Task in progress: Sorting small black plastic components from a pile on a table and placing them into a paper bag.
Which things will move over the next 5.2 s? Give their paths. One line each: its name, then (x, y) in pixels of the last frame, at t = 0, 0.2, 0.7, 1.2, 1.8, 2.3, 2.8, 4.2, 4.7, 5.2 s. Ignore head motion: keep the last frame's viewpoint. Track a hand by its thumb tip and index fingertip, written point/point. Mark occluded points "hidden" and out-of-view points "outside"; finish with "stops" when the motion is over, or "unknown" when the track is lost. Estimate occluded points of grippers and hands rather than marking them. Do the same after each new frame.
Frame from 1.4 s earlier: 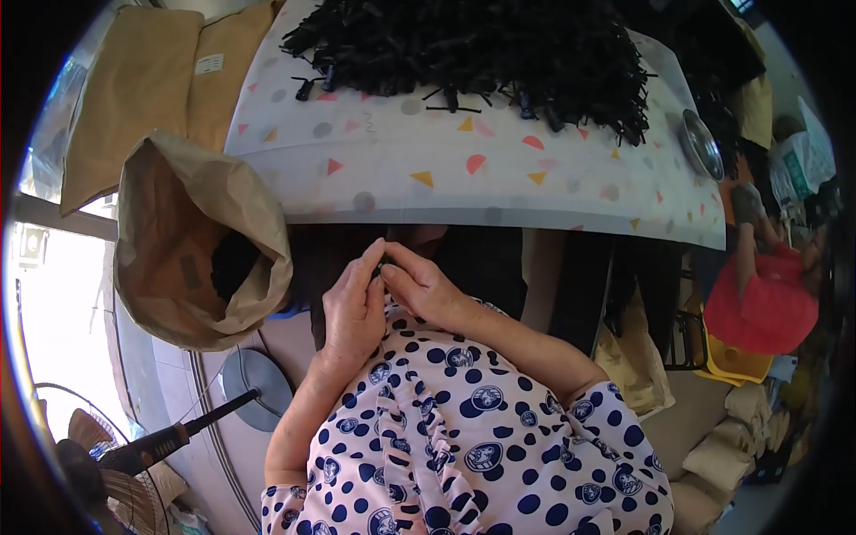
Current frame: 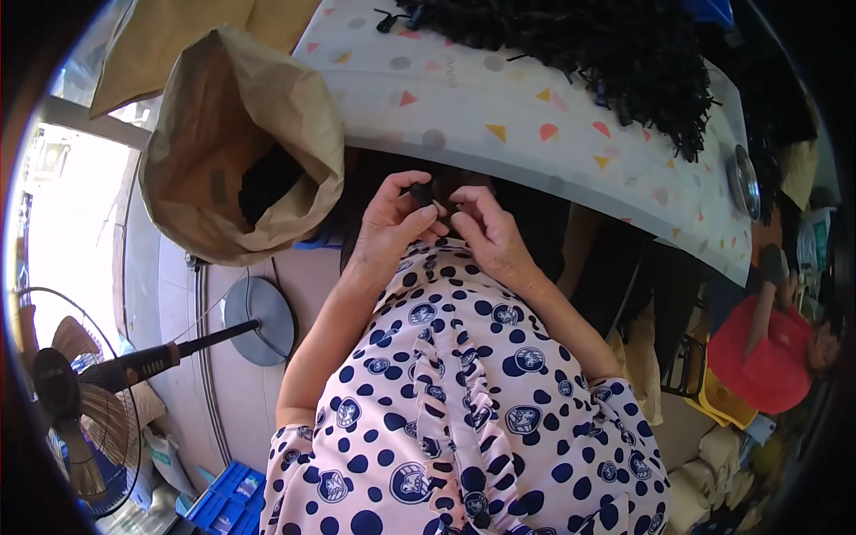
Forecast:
small black plastic component: (421, 195) (425, 212) (430, 218) (411, 194) (446, 220) (436, 206) (431, 210) (456, 182) (453, 189) (448, 191)
thin metal pick tool: hidden hidden hidden (440, 209) hidden hidden hidden (486, 172) hidden hidden
left hand: (430, 209)/(425, 177) (437, 229)/(431, 199) (432, 227)/(429, 203) (412, 200)/(414, 172) (446, 232)/(458, 205) (436, 221)/(438, 190) (430, 221)/(438, 188) (462, 206)/(464, 163) (454, 207)/(458, 178) (450, 208)/(453, 178)
right hand: (458, 214)/(456, 208) (448, 218)/(444, 217) (440, 220)/(439, 223) (456, 207)/(446, 205) (454, 219)/(444, 216) (452, 206)/(432, 200) (440, 206)/(423, 197) (471, 174)/(463, 173) (474, 186)/(456, 182) (465, 194)/(449, 179)

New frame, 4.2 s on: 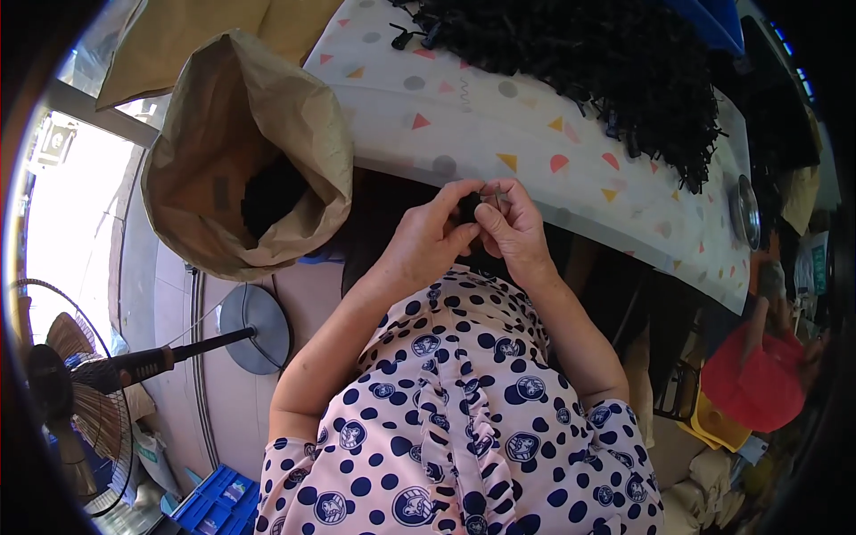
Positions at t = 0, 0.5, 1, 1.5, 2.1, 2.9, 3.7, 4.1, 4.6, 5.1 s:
small black plastic component: (468, 207) (465, 213) (459, 216) (458, 226) (432, 215) (446, 242) (431, 243) (396, 192) (297, 191) hidden
thin metal pick tool: (499, 199) hidden hidden hidden (489, 227) (472, 231) hidden hidden hidden hidden
left hand: (473, 231)/(477, 188) (464, 232)/(470, 203) (459, 233)/(465, 202) (456, 233)/(466, 202) (425, 218)/(429, 195) (451, 261)/(457, 225) (433, 251)/(433, 230) (393, 204)/(384, 180) (299, 206)/(293, 177) (436, 149)/(455, 150)
right hand: (484, 201)/(475, 199) (486, 213)/(467, 207) (476, 220)/(460, 202) (469, 225)/(454, 209) (469, 233)/(462, 227) (455, 240)/(455, 249) (442, 246)/(442, 251) (429, 177)/(422, 178) (513, 55)/(515, 42) (496, 155)/(488, 138)

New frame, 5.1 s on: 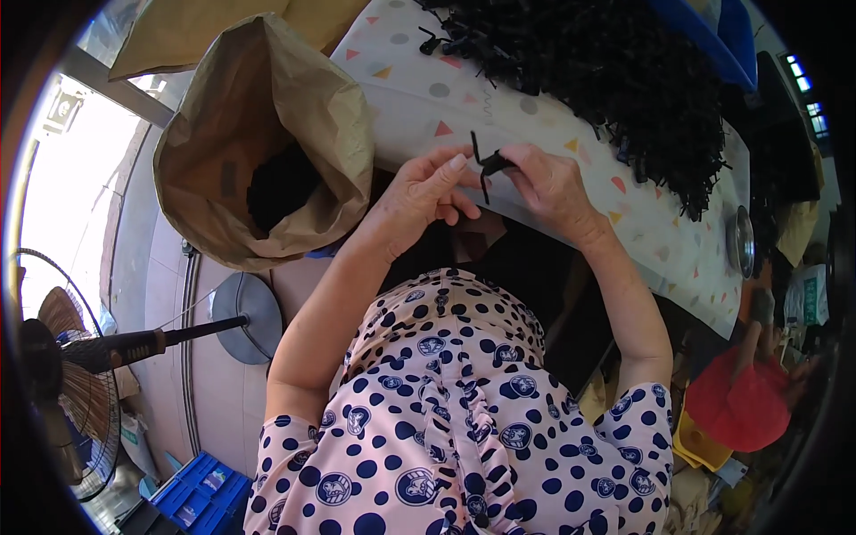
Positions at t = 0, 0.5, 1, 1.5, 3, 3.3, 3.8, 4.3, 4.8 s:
small black plastic component: (492, 163) (484, 220) (463, 223) (461, 222) (453, 223) (411, 194) (324, 188) hidden hidden
small black plastic component: (429, 44) (429, 44) (429, 44) (429, 44) (429, 44) (429, 44) (439, 69) (452, 103) (478, 229)
thin metal pick tool: hidden hidden hidden hidden hidden hidden hidden (491, 85) (494, 209)
left hand: (459, 157)/(475, 160) (480, 228)/(482, 209) (464, 239)/(470, 212) (455, 229)/(469, 204) (460, 236)/(461, 211) (416, 207)/(409, 179) (324, 200)/(320, 178) (400, 188)/(380, 123) (480, 257)/(484, 197)
right hand: (513, 169)/(508, 151) (502, 227)/(502, 199) (471, 232)/(461, 209) (467, 216)/(453, 208) (468, 226)/(456, 228) (434, 181)/(428, 182) (445, 52)/(432, 45) (472, 93)/(461, 89) (484, 224)/(469, 217)

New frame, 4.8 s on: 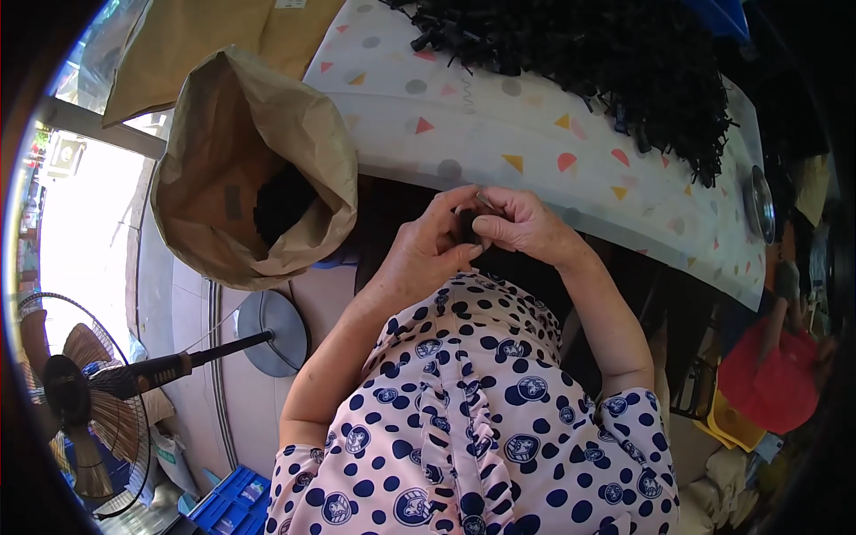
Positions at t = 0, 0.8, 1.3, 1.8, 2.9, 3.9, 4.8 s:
small black plastic component: (467, 225) (446, 217) (420, 193) (461, 240) (450, 227) (468, 200) (327, 163)
thin metal pick tool: (484, 202) (467, 203) (456, 204) hidden hidden hidden hidden
left hand: (476, 254)/(473, 191) (446, 232)/(446, 207) (432, 203)/(433, 181) (457, 243)/(475, 217) (445, 241)/(455, 208) (463, 216)/(469, 183) (330, 179)/(333, 149)
right hand: (474, 219)/(460, 213) (455, 225)/(450, 225) (464, 208)/(452, 201) (468, 237)/(452, 223) (455, 225)/(440, 215) (476, 208)/(458, 199) (595, 142)/(596, 123)

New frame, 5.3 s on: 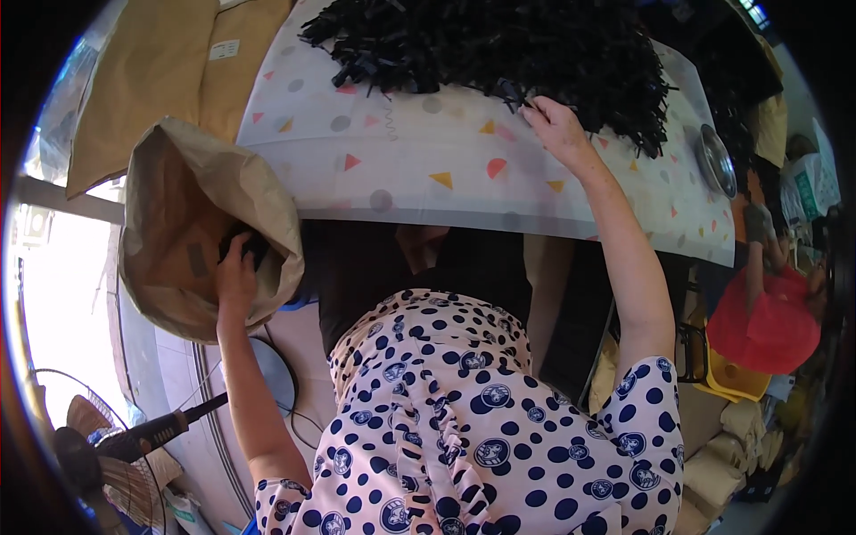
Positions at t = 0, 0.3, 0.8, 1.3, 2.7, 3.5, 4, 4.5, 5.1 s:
small black plastic component: (524, 102) (389, 164) (356, 233) (376, 254) (409, 278) (397, 253) (374, 252) (239, 241) hidden
small black plastic component: hidden hidden hidden hidden hidden hidden hidden (526, 116) (402, 265)
thin metal pick tool: hidden hidden (389, 243) (392, 256) (422, 246) hidden hidden hidden hidden
left hand: (247, 254)/(244, 233) (340, 242)/(306, 195) (371, 244)/(357, 213) (388, 263)/(379, 237) (402, 276)/(417, 249) (395, 269)/(395, 238) (354, 261)/(354, 232) (255, 243)/(238, 214) (384, 250)/(409, 233)
right hand: (526, 112)/(528, 115) (413, 183)/(411, 182) (388, 248)/(377, 237) (401, 255)/(398, 255) (413, 259)/(402, 258) (405, 254)/(388, 251) (404, 234)/(399, 228) (531, 126)/(537, 112) (430, 258)/(407, 244)

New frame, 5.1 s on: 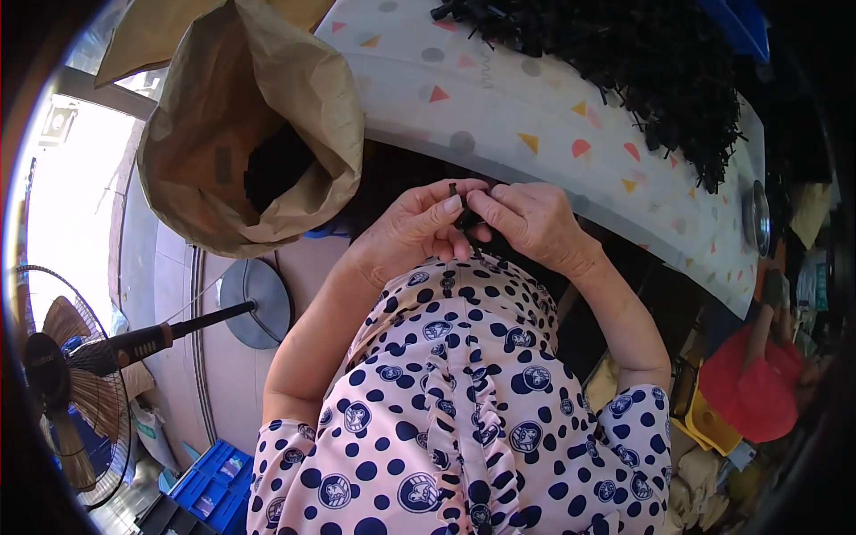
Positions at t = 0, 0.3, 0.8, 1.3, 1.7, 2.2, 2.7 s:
thin metal pick tool: hidden hidden hidden (470, 201) (508, 205) (494, 207) hidden
left hand: (456, 196)/(480, 186) (464, 215)/(472, 187) (463, 229)/(465, 203) (466, 213)/(466, 190) (453, 209)/(466, 180) (472, 235)/(481, 199) (464, 223)/(474, 189)
right hand: (495, 218)/(479, 196) (491, 227)/(485, 201) (478, 222)/(471, 220) (487, 207)/(475, 204) (488, 209)/(477, 204) (480, 215)/(468, 205) (481, 210)/(461, 197)

